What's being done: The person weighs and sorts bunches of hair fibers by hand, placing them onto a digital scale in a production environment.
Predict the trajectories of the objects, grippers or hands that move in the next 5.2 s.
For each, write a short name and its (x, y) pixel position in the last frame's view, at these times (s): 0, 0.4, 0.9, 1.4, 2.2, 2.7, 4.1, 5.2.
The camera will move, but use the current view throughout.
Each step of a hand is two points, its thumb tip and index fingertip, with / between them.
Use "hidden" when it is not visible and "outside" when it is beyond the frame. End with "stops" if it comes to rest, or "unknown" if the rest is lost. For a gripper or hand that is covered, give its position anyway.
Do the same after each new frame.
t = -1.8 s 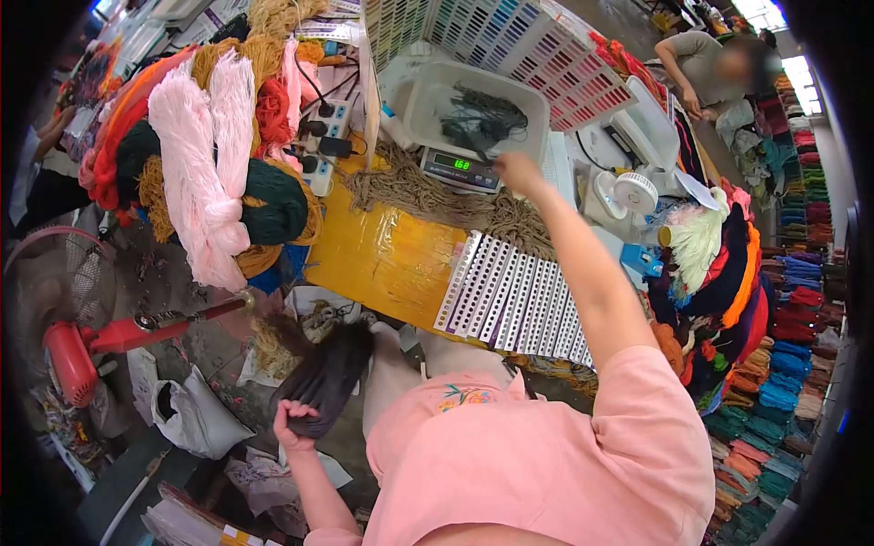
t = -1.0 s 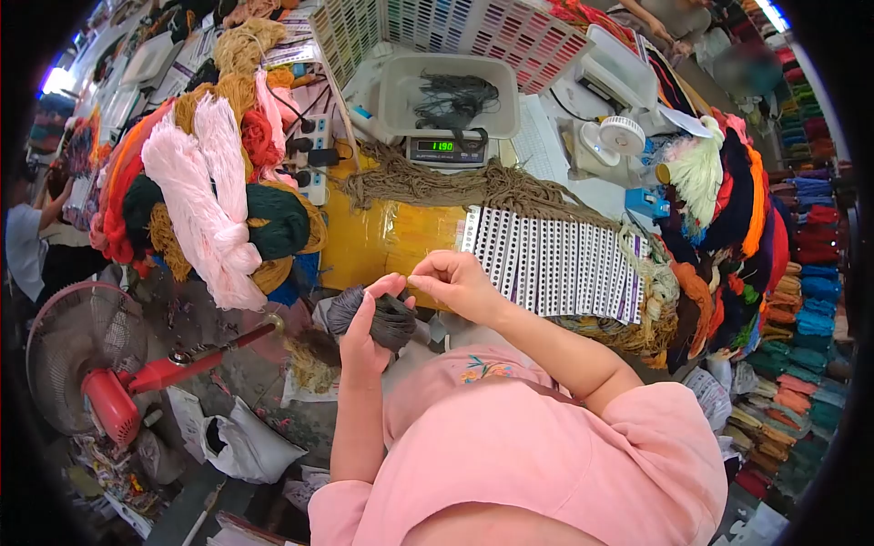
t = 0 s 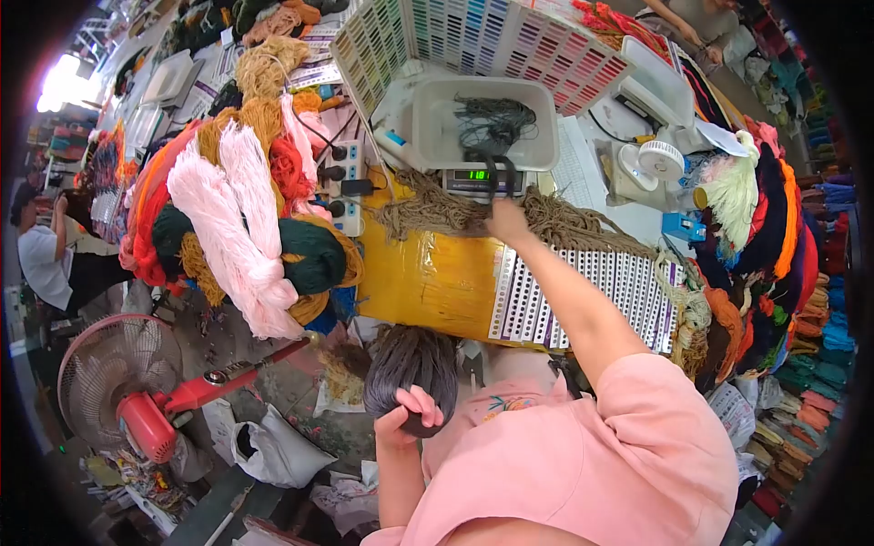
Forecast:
large dark gray fiber hank: (411, 377) (392, 378) (404, 404) (364, 402) (307, 420) (371, 400) (361, 391) (363, 446)
small dark gray fiber bunch: (493, 131) (415, 297) (460, 384) (441, 362) (610, 243) (556, 122) (487, 136) (355, 445)
left hand: (398, 414)/(413, 413) (407, 363)/(423, 361) (449, 399)/(455, 392) (364, 402)/(357, 393) (278, 444)/(284, 453) (311, 425)/(315, 424) (321, 456)/(329, 457) (355, 434)/(370, 448)
right hand: (489, 221)/(494, 211) (455, 353)/(440, 346) (461, 407)/(450, 398) (539, 347)/(543, 355) (640, 183)/(639, 190) (646, 30)/(641, 36) (514, 204)/(516, 176) (416, 424)/(410, 414)

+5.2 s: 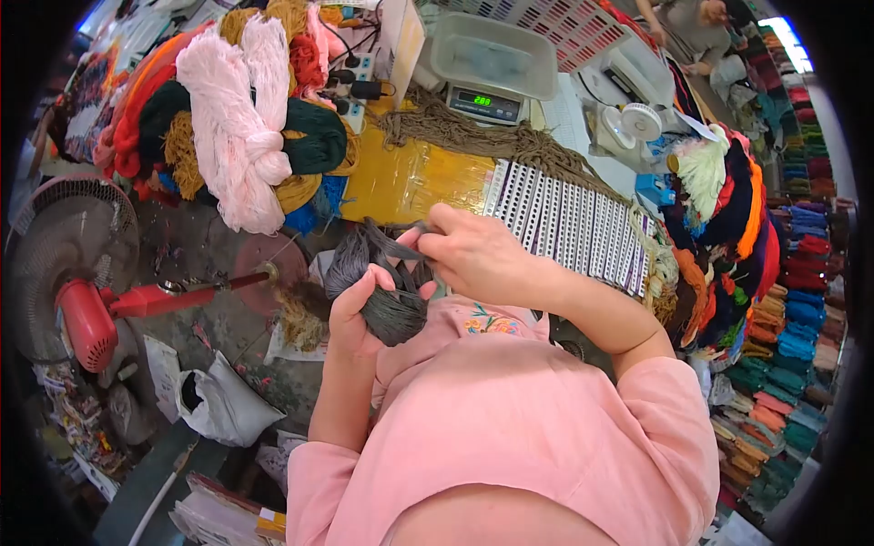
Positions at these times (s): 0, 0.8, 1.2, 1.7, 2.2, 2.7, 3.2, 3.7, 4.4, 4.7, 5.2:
large dark gray fiber hank: (376, 284) (407, 301) (411, 300) (423, 292) (432, 268) (318, 284) (264, 325) (363, 284) (364, 263) (385, 222) (435, 199)
small dark gray fiber bunch: hidden hidden hidden (444, 257) (463, 227) (539, 191) (560, 99) (524, 41) (507, 52) (500, 65) (500, 65)
left hand: (366, 268)/(385, 285) (352, 275)/(443, 241) (376, 302)/(433, 266) (416, 286)/(443, 269) (425, 242)/(430, 259) (217, 320)/(212, 320) (258, 324)/(261, 319) (298, 326)/(306, 322) (335, 293)/(345, 272) (357, 238)/(366, 246) (441, 184)/(455, 180)
right hand: (437, 267)/(432, 254) (431, 290)/(425, 290) (458, 280)/(445, 276) (474, 272)/(463, 270) (504, 238)/(497, 245) (655, 146)/(653, 149) (647, 53)/(638, 54) outside/(575, 3) (554, 17)/(557, 23) (520, 122)/(520, 109) (481, 183)/(480, 181)

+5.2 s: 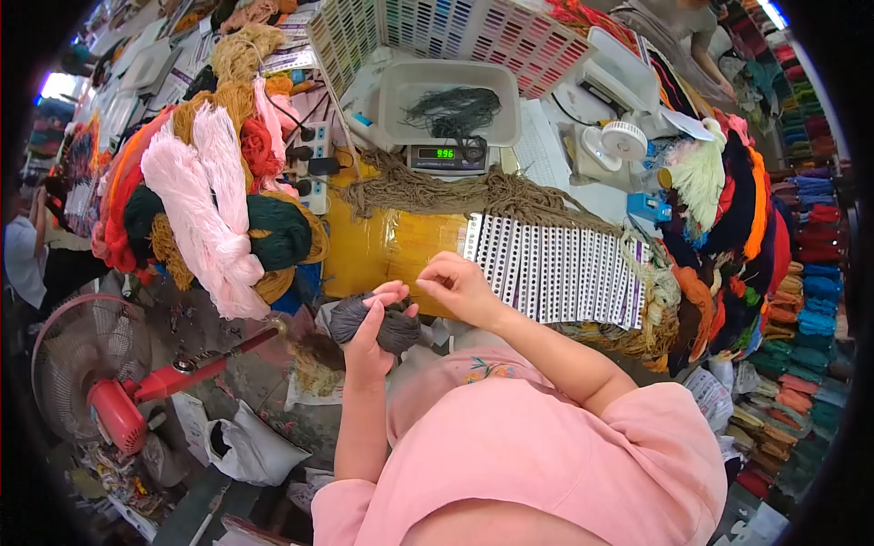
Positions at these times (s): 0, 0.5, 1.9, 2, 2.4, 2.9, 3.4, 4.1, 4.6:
large dark gray fiber hank: (373, 322) (372, 334) (391, 339) (393, 337) (395, 310) (361, 341) (328, 363) (369, 383) (365, 399)
small dark gray fiber bunch: (455, 113) (455, 113) (455, 113) (455, 113) (455, 113) (454, 115) (375, 313) (359, 343) hidden
left hand: (378, 304)/(391, 298) (383, 315)/(407, 298) (404, 323)/(422, 292) (405, 320)/(426, 288) (383, 297)/(393, 308) (322, 377)/(332, 385) (297, 369)/(310, 389) (338, 371)/(346, 393) (317, 385)/(403, 356)
right hand: (425, 286)/(425, 282) (404, 320)/(396, 322) (418, 322)/(407, 317) (423, 319)/(413, 317) (458, 270)/(456, 270) (470, 179)/(470, 179) (391, 305)/(377, 290) (421, 382)/(406, 331) (392, 394)/(385, 388)

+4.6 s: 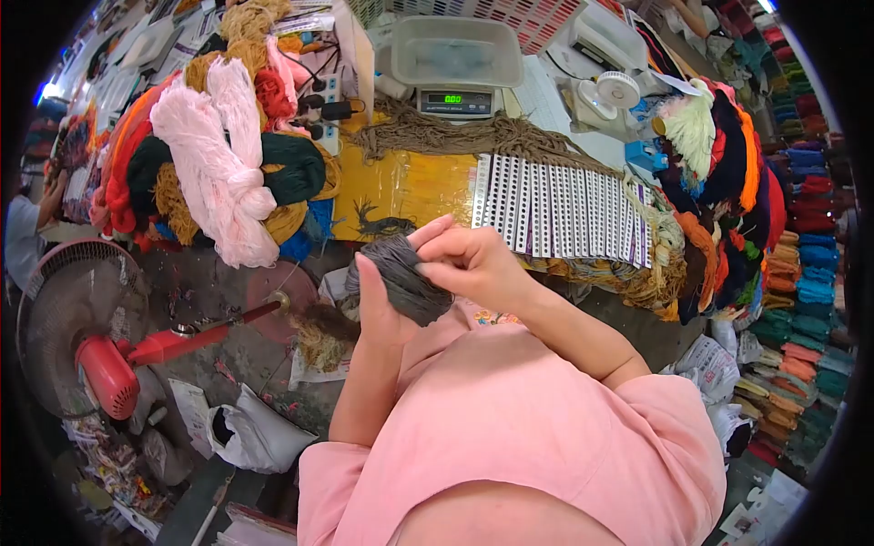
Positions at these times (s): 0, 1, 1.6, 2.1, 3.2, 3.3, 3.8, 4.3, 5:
large dark gray fiber hank: (402, 277) (407, 256) (352, 261) (297, 344) (374, 231) (383, 220) (410, 215) (405, 229) (396, 254)
small dark gray fiber bunch: hidden (428, 230) (482, 178) (518, 142) (464, 55) stops
left hand: (351, 251)/(443, 226) (419, 243)/(431, 233) (260, 304)/(253, 301) (248, 406)/(248, 407) (379, 235)/(390, 230) (404, 210)/(410, 209) (405, 192)/(437, 179) (412, 206)/(431, 197) (365, 284)/(382, 292)
right hand: (431, 274)/(423, 267) (461, 233)/(444, 226) (567, 118)/(571, 124) (569, 62)/(566, 66) (486, 156)/(484, 148) (470, 174)/(468, 170) (430, 201)/(423, 206) (440, 211)/(430, 210) (459, 125)/(463, 113)

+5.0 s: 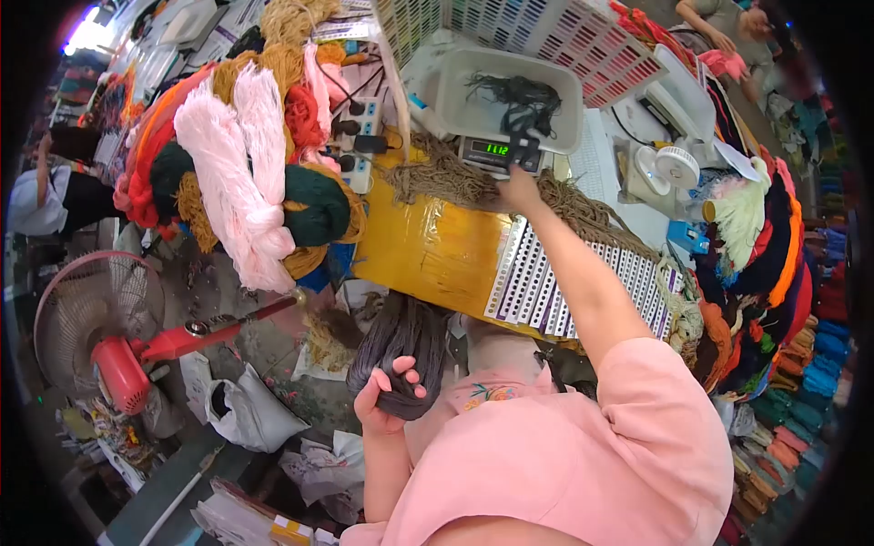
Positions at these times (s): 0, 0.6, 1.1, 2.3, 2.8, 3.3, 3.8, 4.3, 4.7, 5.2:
large dark gray fiber hank: (400, 355) (373, 378) (406, 392) (410, 390) (409, 378) (410, 362) (349, 328) (302, 359) (333, 376) (371, 351)
small dark gray fiber bunch: (520, 105) (375, 317) hidden hidden hidden hidden hidden hidden hidden hidden
small dark gray fiber bunch: hidden hidden hidden hidden (437, 346) (441, 325) (502, 265) (555, 229) (566, 138) (526, 111)
left hand: (367, 379)/(380, 391) (360, 367)/(370, 388) (376, 351)/(402, 376) (367, 379)/(444, 348) (417, 370)/(443, 338) (420, 344)/(428, 345) (260, 358)/(257, 366) (256, 402)/(260, 409) (295, 390)/(299, 389) (331, 381)/(339, 386)
right hand: (501, 183)/(507, 168) (415, 320)/(417, 311) (466, 375)/(460, 362) (433, 391)/(419, 377) (456, 374)/(448, 369) (463, 344)/(453, 346) (610, 214)/(605, 215) (640, 167)/(635, 164) (725, 48)/(727, 38) (538, 163)/(531, 141)

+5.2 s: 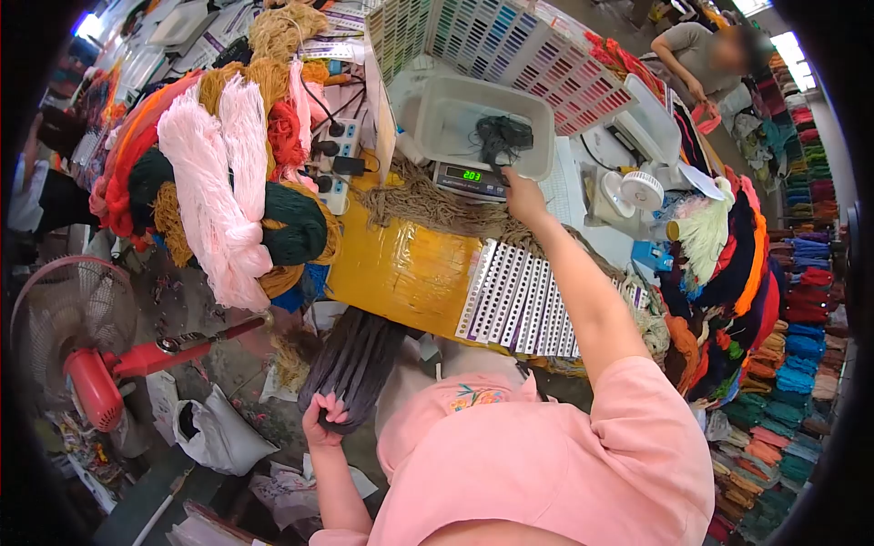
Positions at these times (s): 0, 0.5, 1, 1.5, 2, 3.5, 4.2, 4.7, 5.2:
large dark gray fiber hank: (350, 370) (336, 369) (362, 374) (372, 352) (394, 351) (404, 384) (421, 342) (375, 348) (351, 353)
small dark gray fiber bunch: (501, 139) (544, 85) (494, 121) (473, 148) (473, 148) (473, 148) (473, 148) (470, 144) (424, 224)
left hand: (310, 400)/(319, 405) (309, 399)/(318, 407) (319, 403)/(327, 415) (366, 364)/(375, 372) (402, 336)/(419, 329) (403, 368)/(427, 349) (414, 320)/(416, 332) (326, 379)/(337, 392) (303, 381)/(316, 394)
right hand: (510, 189)/(504, 168) (695, 42)/(694, 34) (583, 69)/(586, 50) (500, 248)/(505, 232) (437, 335)/(433, 338) (444, 368)/(432, 369) (496, 307)/(492, 310) (500, 208)/(499, 209) (434, 380)/(433, 381)

